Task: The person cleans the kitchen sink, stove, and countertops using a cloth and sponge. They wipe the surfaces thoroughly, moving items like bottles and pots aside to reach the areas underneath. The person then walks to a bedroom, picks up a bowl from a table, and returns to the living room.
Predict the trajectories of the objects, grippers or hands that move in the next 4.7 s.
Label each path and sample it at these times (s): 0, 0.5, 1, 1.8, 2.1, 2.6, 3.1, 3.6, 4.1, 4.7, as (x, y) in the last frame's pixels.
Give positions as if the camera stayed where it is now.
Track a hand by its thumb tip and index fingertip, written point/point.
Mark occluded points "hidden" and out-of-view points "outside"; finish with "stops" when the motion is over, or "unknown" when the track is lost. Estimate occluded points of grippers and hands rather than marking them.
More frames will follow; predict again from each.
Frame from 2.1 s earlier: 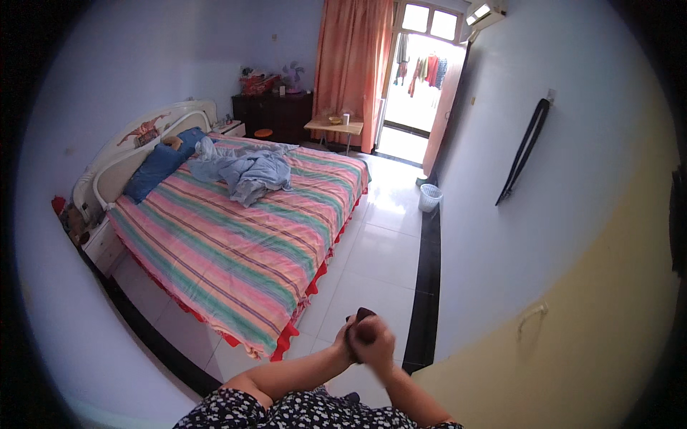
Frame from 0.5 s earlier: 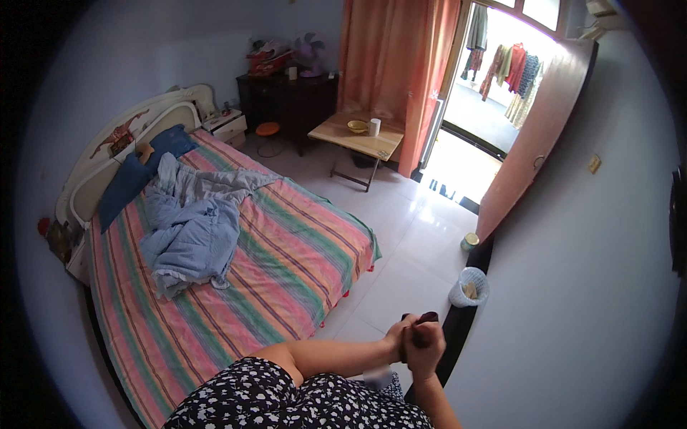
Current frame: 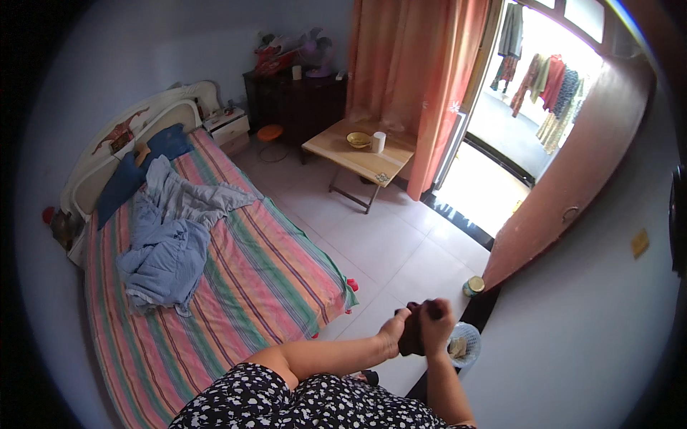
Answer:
dark brown cloth: (415, 329) (425, 221) (414, 173) (388, 145) (367, 151) (360, 157) (365, 154) (382, 127) (438, 168) (465, 215)
yellow enamel bowl with food scraps: (359, 139) (359, 139) (359, 139) (359, 139) (359, 139) (357, 152) (356, 145) (383, 119) (451, 156) (497, 215)
left hand: (413, 309)/(423, 315) (425, 212)/(432, 217) (406, 169)/(416, 171) (373, 148)/(372, 147) (355, 150)/(357, 157) (351, 161)/(355, 166) (350, 154)/(353, 158) (379, 127)/(381, 130) (440, 162)/(443, 168) (485, 212)/(477, 216)
right hand: (422, 306)/(432, 305) (424, 209)/(431, 207) (413, 160)/(418, 159) (393, 127)/(394, 128) (375, 140)/(378, 140) (366, 142)/(370, 142) (376, 146)/(379, 147) (378, 125)/(382, 120) (454, 164)/(457, 167) (476, 225)/(478, 232)

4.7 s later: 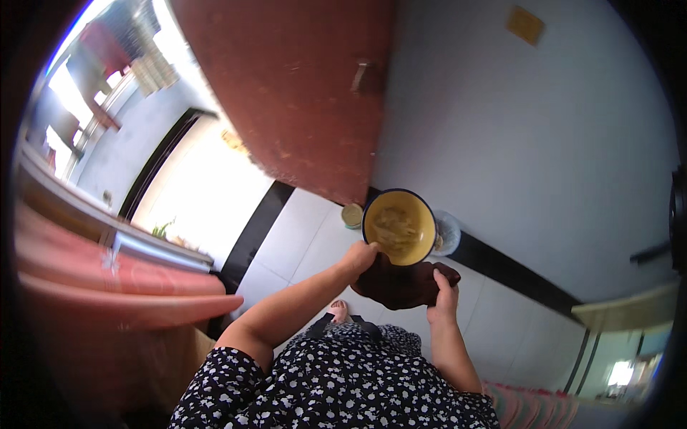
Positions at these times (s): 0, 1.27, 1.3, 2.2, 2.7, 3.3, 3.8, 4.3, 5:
dark brown cloth: (400, 285) (583, 341) (584, 342) (611, 370) (622, 361) (627, 363) (633, 358) (636, 355) (644, 352)
yellow enamel bowl with food scraps: (399, 226) (607, 326) (608, 327) (623, 360) (630, 353) (634, 355) (640, 351) (643, 347) (647, 347)
left hand: (379, 244)/(377, 254) (593, 327)/(589, 333) (594, 329)/(591, 335) (615, 363)/(611, 367) (622, 356)/(619, 360) (628, 356)/(626, 360) (635, 353)/(632, 356) (638, 350)/(637, 352) (643, 349)/(642, 352)
right hand: (436, 272)/(436, 265) (595, 349)/(590, 351) (595, 351)/(591, 353) (616, 373)/(615, 374) (628, 361)/(627, 364) (632, 365)/(631, 366) (638, 357)/(638, 359) (640, 357)/(639, 358) (647, 350)/(647, 351)

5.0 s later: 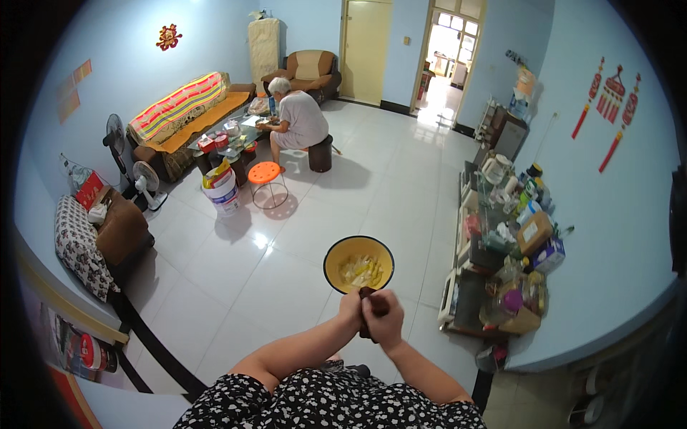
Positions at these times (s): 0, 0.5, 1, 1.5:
dark brown cloth: (369, 309) (400, 227) (415, 163) (418, 116)
yellow enamel bowl with food scraps: (359, 266) (382, 189) (402, 136) (405, 108)
left hand: (361, 290)/(373, 292) (382, 203)/(390, 206) (402, 144)/(408, 148) (409, 115)/(414, 118)
right hand: (364, 304)/(372, 300) (417, 222)/(411, 221) (428, 165)/(416, 161) (416, 111)/(419, 107)

